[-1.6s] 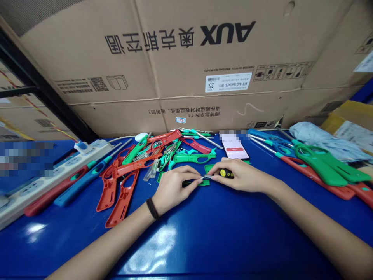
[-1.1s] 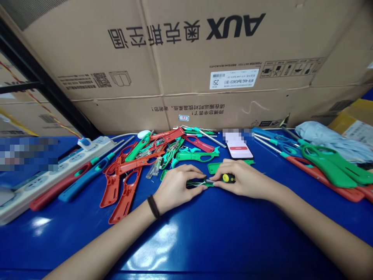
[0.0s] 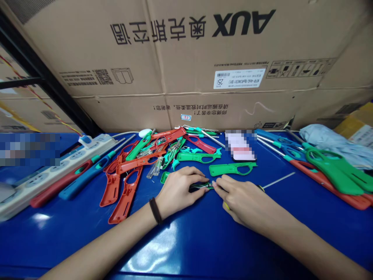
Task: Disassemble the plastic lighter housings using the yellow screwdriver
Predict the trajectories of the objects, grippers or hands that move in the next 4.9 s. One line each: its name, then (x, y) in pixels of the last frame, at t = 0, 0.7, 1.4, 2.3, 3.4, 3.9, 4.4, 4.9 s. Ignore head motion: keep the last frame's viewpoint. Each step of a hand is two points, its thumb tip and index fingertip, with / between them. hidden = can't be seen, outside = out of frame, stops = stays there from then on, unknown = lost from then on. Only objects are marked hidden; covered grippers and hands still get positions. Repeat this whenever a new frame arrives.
yellow and black screwdriver: (230, 205) (221, 186) (236, 187) (239, 194) (235, 184) (237, 190) (238, 189) (235, 193)
open green lighter housing with wires and nozzle: (205, 186) (197, 183) (201, 183) (202, 188) (200, 181) (200, 183) stops
left hand: (208, 188)/(210, 182) (198, 206)/(204, 186) (189, 191)/(190, 193) (191, 196)/(191, 194) (190, 195)/(192, 198) (187, 193)/(192, 196) (187, 194)/(192, 197) (192, 199)/(191, 197)
right hand: (227, 197)/(218, 196) (207, 186)/(200, 182) (224, 186)/(218, 186) (225, 191)/(218, 190) (221, 176)/(221, 180) (227, 182)/(215, 182) (229, 183)/(220, 186) (223, 187)/(219, 191)

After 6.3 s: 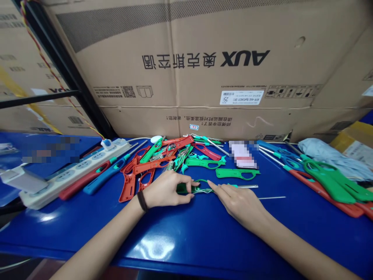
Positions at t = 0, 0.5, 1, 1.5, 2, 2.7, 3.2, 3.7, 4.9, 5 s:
yellow and black screwdriver: (259, 199) (255, 196) (255, 194) (264, 195) (264, 195) (213, 196) (216, 194) stops
clear lighter gas tank: hidden hidden (164, 172) (166, 172) (166, 176) (183, 194) stops
left hand: (192, 197)/(191, 195) (198, 192)/(200, 192) (161, 168)/(163, 170) (171, 171)/(165, 170) (169, 179)/(167, 178) (186, 199)/(189, 194) stops
right hand: (225, 191)/(210, 182) (221, 191)/(208, 187) (221, 192)/(207, 189) (224, 193)/(210, 192) (223, 194)/(211, 194) (205, 196)/(205, 196) (206, 192)/(206, 193) stops

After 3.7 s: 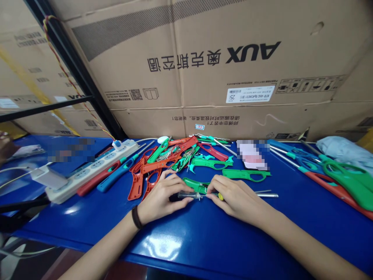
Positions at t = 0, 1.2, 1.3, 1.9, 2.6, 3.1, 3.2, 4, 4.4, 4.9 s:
yellow and black screwdriver: (221, 197) (223, 196) (223, 196) (223, 198) (222, 199) (221, 201) (220, 202) hidden hidden (251, 185)
open green lighter housing with wires and nozzle: (200, 187) (200, 187) (200, 187) (200, 187) (200, 187) (199, 188) (199, 188) (201, 190) (201, 189) (209, 191)
left hand: (191, 201)/(196, 195) (191, 198)/(195, 193) (191, 198)/(196, 194) (191, 199)/(197, 194) (191, 198)/(197, 193) (192, 198)/(198, 193) (191, 198)/(199, 194) (189, 192)/(195, 187) (189, 190)/(197, 185) (191, 195)/(201, 195)
right hand: (211, 194)/(211, 195) (212, 193)/(211, 195) (212, 194)/(212, 195) (212, 196)/(212, 197) (209, 195)/(208, 196) (207, 196)/(207, 198) (207, 196)/(207, 199) (207, 199)/(208, 194) (207, 197)/(208, 195) (233, 189)/(231, 185)

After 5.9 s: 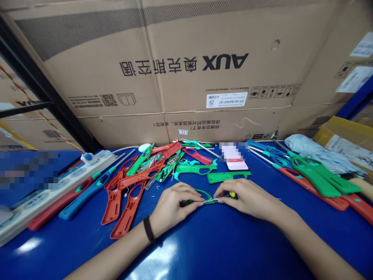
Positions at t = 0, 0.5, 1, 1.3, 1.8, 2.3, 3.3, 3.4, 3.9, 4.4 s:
yellow and black screwdriver: (233, 194) (234, 194) (234, 193) (233, 194) (235, 206) (266, 204) (268, 207) (269, 207) (264, 205) (265, 208)
left hand: (202, 204)/(207, 203) (202, 204)/(206, 201) (202, 204)/(206, 201) (202, 206)/(204, 202) (202, 203)/(203, 203) (201, 208)/(207, 205) (191, 209)/(199, 205) (193, 208)/(202, 202) (201, 211)/(211, 204) (200, 213)/(208, 203)
right hand: (220, 199)/(216, 200) (220, 197)/(213, 198) (221, 198)/(219, 199) (220, 203)/(219, 202) (225, 204)/(216, 209) (228, 205)/(215, 202) (232, 206)/(215, 203) (231, 207)/(215, 204) (226, 209)/(214, 207) (223, 208)/(213, 208)

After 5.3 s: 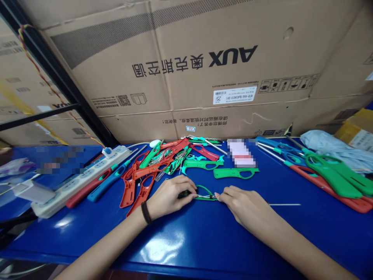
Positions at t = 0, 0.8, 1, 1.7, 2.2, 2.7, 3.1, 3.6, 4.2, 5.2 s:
yellow and black screwdriver: (269, 205) (267, 204) (266, 204) (265, 205) (264, 205) (264, 205) (263, 205) (266, 213) (274, 205) (276, 204)
open green lighter housing with wires and nozzle: (202, 194) (201, 194) (199, 194) (201, 192) (201, 193) (203, 194) (206, 194) (199, 192) (195, 189) (198, 191)
clear lighter gas tank: (185, 194) (186, 192) (184, 191) hidden hidden hidden hidden (188, 198) (176, 201) (181, 191)
left hand: (196, 196)/(198, 196) (184, 202)/(195, 198) (181, 202)/(195, 198) (194, 200)/(200, 198) (194, 201)/(202, 200) (205, 201)/(208, 197) (205, 198)/(205, 200) (189, 206)/(206, 199) (175, 208)/(176, 196) (179, 193)/(185, 190)
right hand: (228, 200)/(220, 201) (230, 200)/(218, 198) (230, 200)/(218, 199) (231, 201)/(216, 197) (230, 201)/(216, 198) (229, 202)/(217, 199) (225, 200)/(217, 201) (230, 206)/(213, 199) (235, 199)/(216, 195) (237, 202)/(218, 196)

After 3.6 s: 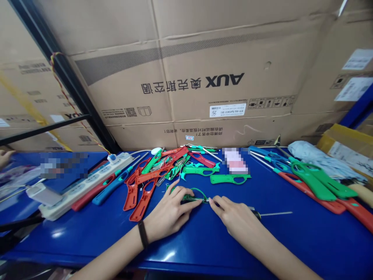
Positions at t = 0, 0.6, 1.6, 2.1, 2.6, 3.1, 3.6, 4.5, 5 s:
yellow and black screwdriver: (256, 215) (263, 207) (265, 207) (263, 205) (263, 205) (262, 204) (261, 203) stops
clear lighter gas tank: (186, 201) (176, 204) (181, 194) (183, 195) (182, 196) (187, 196) stops
left hand: (188, 208)/(203, 202) (175, 210)/(176, 199) (179, 197)/(184, 193) (180, 197)/(188, 199) (178, 211)/(191, 210) (175, 209)/(192, 198) (178, 210)/(189, 203) (179, 206)/(191, 196) (177, 208)/(190, 197)

